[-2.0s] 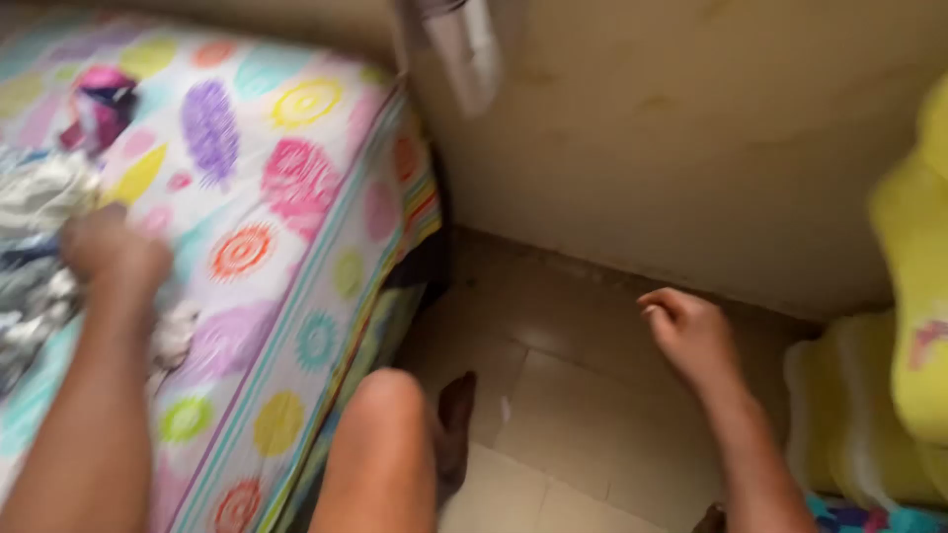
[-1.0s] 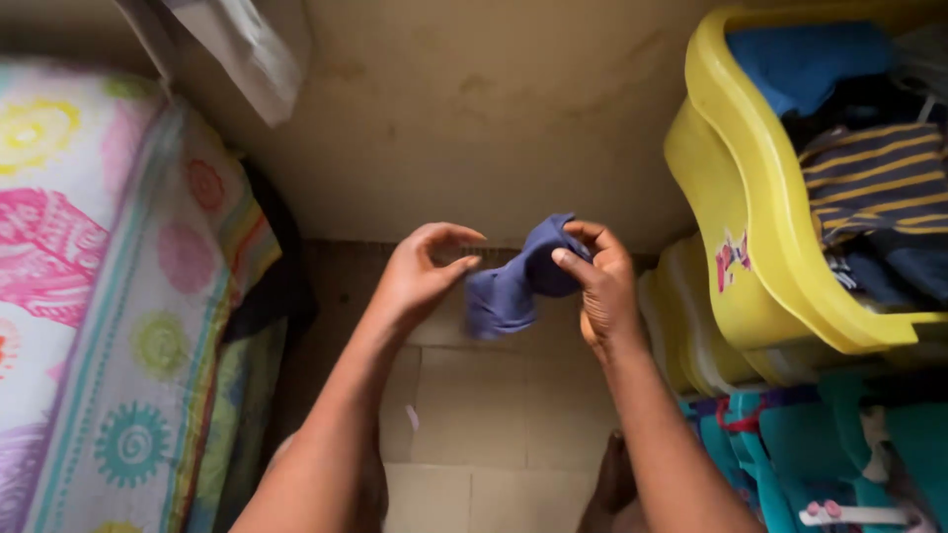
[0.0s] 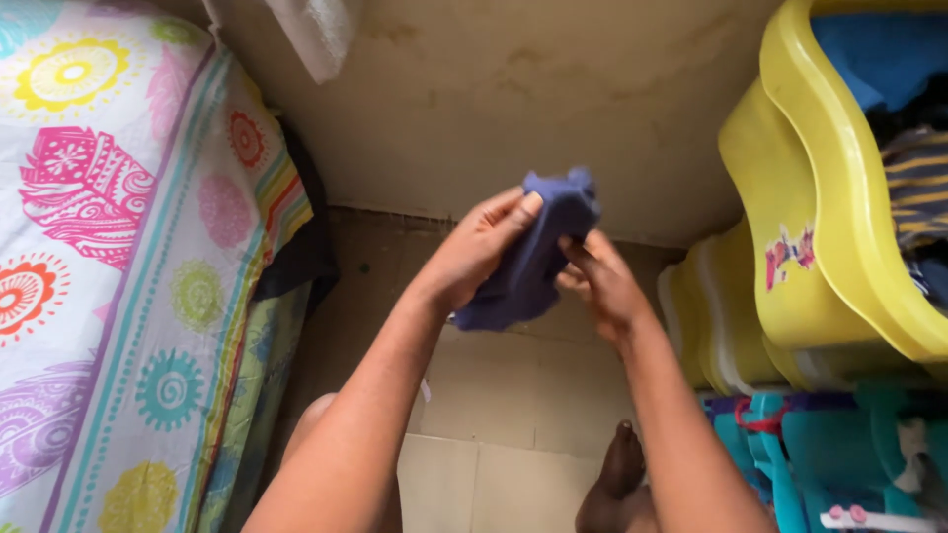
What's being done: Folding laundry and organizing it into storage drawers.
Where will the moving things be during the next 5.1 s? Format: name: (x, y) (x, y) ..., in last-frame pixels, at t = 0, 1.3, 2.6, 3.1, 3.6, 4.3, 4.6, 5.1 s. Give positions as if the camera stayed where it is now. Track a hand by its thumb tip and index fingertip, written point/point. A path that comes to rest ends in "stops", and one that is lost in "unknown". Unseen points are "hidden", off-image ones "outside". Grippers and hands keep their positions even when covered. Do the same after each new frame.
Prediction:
navy blue baby garment: (530, 252) (548, 246) (531, 245) (547, 231) (551, 214) (545, 251) (552, 223) (548, 245)
left hand: (528, 200)/(551, 201) (469, 220)/(493, 212) (456, 187)/(480, 192) (488, 199)/(508, 189) (485, 202)/(494, 198) (517, 250)/(518, 246) (506, 221)/(522, 210) (499, 225)/(476, 181)
right hand: (563, 247)/(576, 213) (643, 225)/(643, 224) (612, 214)/(602, 198) (635, 195)/(581, 194) (608, 191)/(598, 180) (585, 233)/(582, 200) (614, 199)/(602, 172) (608, 216)/(600, 191)

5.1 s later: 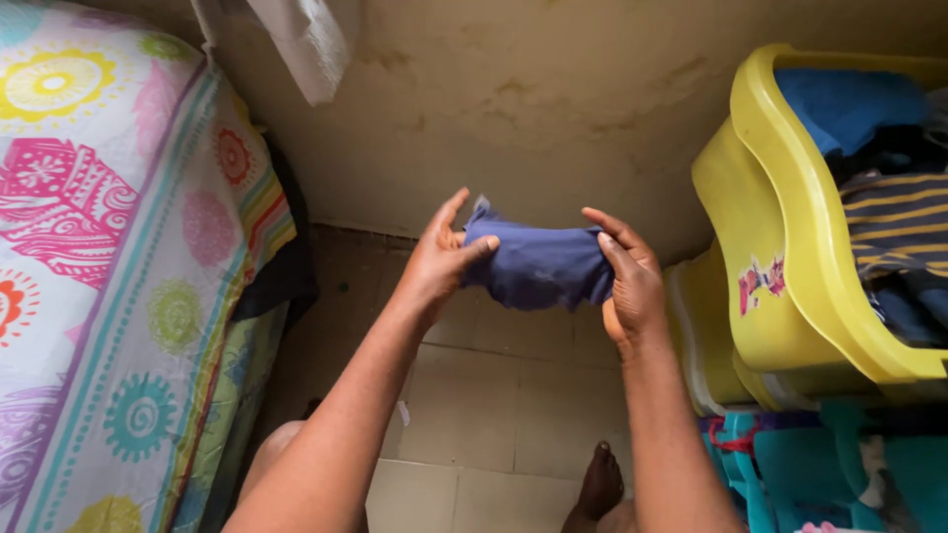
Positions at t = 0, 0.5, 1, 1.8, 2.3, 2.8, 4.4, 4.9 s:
navy blue baby garment: (541, 264) (529, 269) (511, 243) (528, 266) (822, 246) (915, 239) stops
left hand: (495, 242)/(473, 199) (492, 278)/(496, 241) (466, 224)/(462, 216) (519, 249)/(534, 240) (554, 275)/(585, 253) (459, 227)/(464, 214) (440, 220)/(457, 217) (348, 200)/(357, 187)
right hand: (600, 238)/(592, 214) (571, 276)/(564, 258) (541, 272)/(550, 257) (537, 260)/(549, 242) (910, 202)/(918, 190) (926, 206)/outside unknown

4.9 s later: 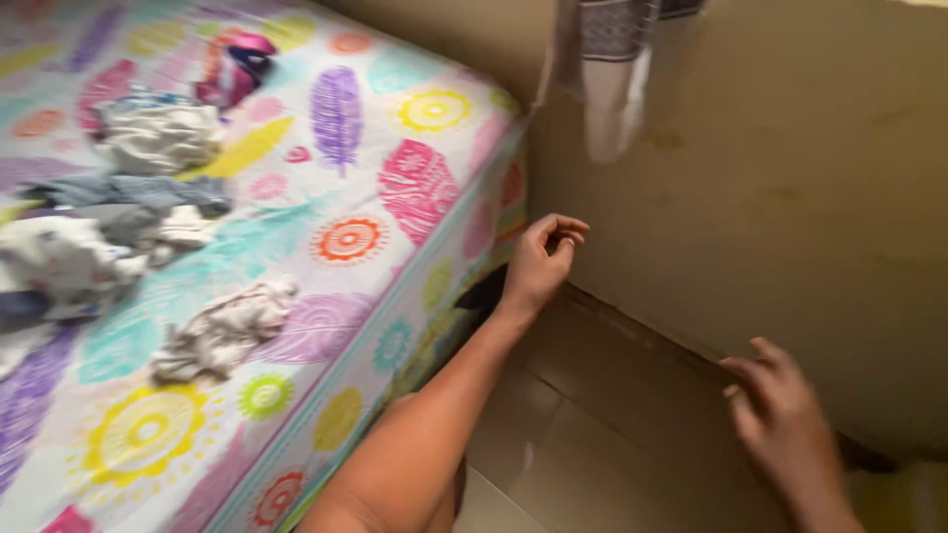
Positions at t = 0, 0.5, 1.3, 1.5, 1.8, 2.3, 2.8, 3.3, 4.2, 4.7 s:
light blue striped baby garment: (133, 194) (79, 187) (578, 268) (676, 383) (738, 353) (708, 368) (722, 398) (702, 342) (764, 385) (728, 369)
left hand: (571, 235)/(582, 228) (224, 185)/(218, 162) (497, 171)/(515, 160) (682, 371)/(688, 373) (681, 335)/(686, 322) (683, 307)/(693, 316) (655, 357)/(651, 342) (640, 298)/(640, 295) (693, 343)/(700, 366) (659, 320)/(662, 316)
right hand: (727, 395)/(726, 365) (675, 385)/(663, 369) (674, 349)/(627, 346) (697, 347)/(663, 349) (732, 366)/(725, 348) (771, 363)/(766, 356) (844, 366)/(836, 362) (755, 378)/(753, 361) (846, 355)/(821, 330) (812, 381)/(818, 360)

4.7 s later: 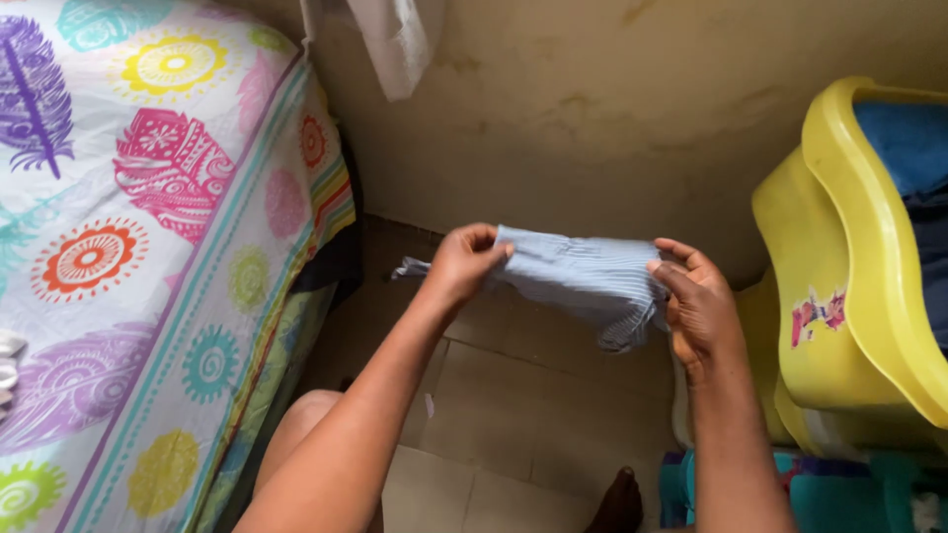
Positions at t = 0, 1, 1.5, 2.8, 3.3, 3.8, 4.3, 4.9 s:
light blue striped baby garment: (578, 277) (557, 268) (561, 290) (523, 269) (528, 260) (536, 264) (563, 260) (564, 282)
left hand: (514, 245)/(518, 241) (485, 198)/(485, 207) (502, 242)/(495, 242) (509, 211)/(525, 228) (523, 230)/(535, 234) (532, 226)/(546, 236) (526, 232)/(535, 245) (552, 223)/(564, 235)
right hand: (659, 261)/(662, 239) (658, 238)/(662, 237) (648, 248)/(649, 250) (581, 286)/(572, 269) (597, 249)/(588, 245) (567, 264)/(553, 257) (596, 248)/(582, 231) (599, 239)/(578, 237)

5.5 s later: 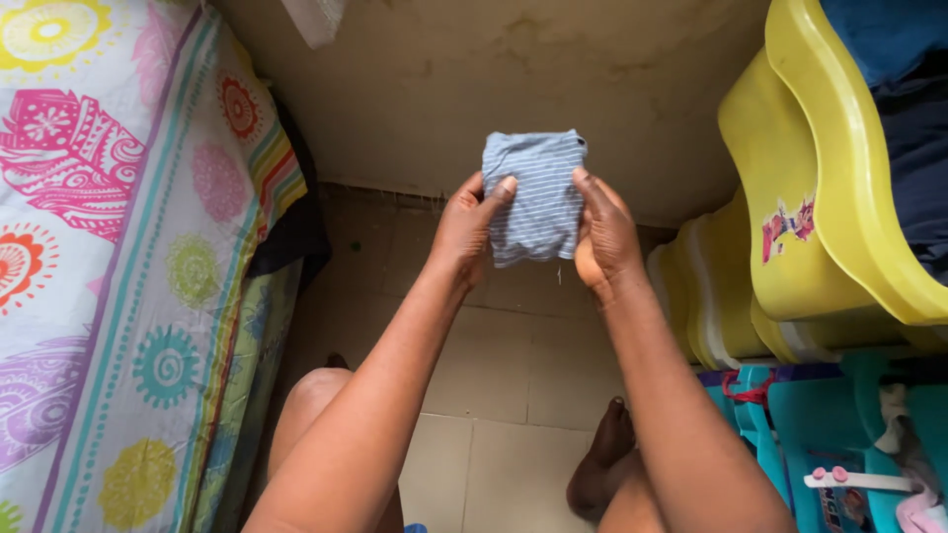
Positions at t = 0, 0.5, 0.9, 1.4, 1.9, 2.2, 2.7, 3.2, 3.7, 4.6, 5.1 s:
light blue striped baby garment: (533, 197) (529, 186) (532, 212) (519, 219) (550, 222) (551, 219) (625, 176) hidden outside outside outside
left hand: (514, 180)/(522, 175) (493, 162)/(512, 160) (511, 191)/(518, 183) (476, 163)/(505, 180) (502, 188)/(525, 185) (506, 188)/(521, 183) (486, 178)/(497, 173) (460, 190)/(467, 185) (464, 197)/(471, 190) stops
right hand: (585, 170)/(564, 168) (570, 176)/(552, 186) (551, 183)/(545, 175) (572, 178)/(553, 187) (560, 179)/(547, 197) (564, 178)/(545, 183) (605, 178)/(605, 163) outside (880, 179)/(929, 113) (830, 177)/(846, 116) outside

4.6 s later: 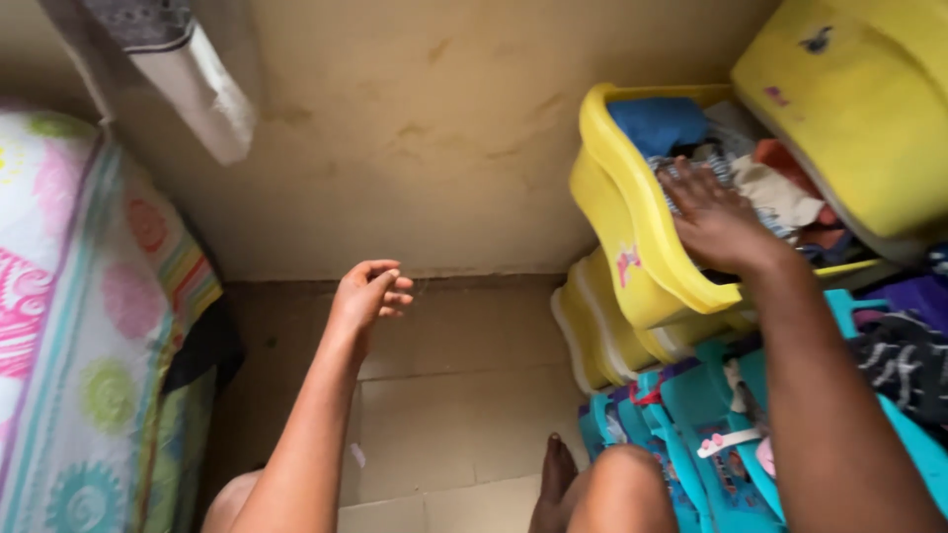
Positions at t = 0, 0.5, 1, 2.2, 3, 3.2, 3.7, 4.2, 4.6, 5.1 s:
cream crumpled garment: (776, 194) (767, 189) (758, 185) (786, 223) (805, 141) (801, 63) (699, 191) (699, 191) (688, 202) (689, 209)
right hand: (661, 216)/(661, 172) (731, 162)/(739, 145) (766, 207)/(763, 177) (747, 201)/(726, 189) (898, 94)/(908, 66) (812, 92)/(815, 46) (763, 195)/(743, 165) (785, 215)/(709, 180) (699, 222)/(685, 185) (698, 200)/(686, 179)

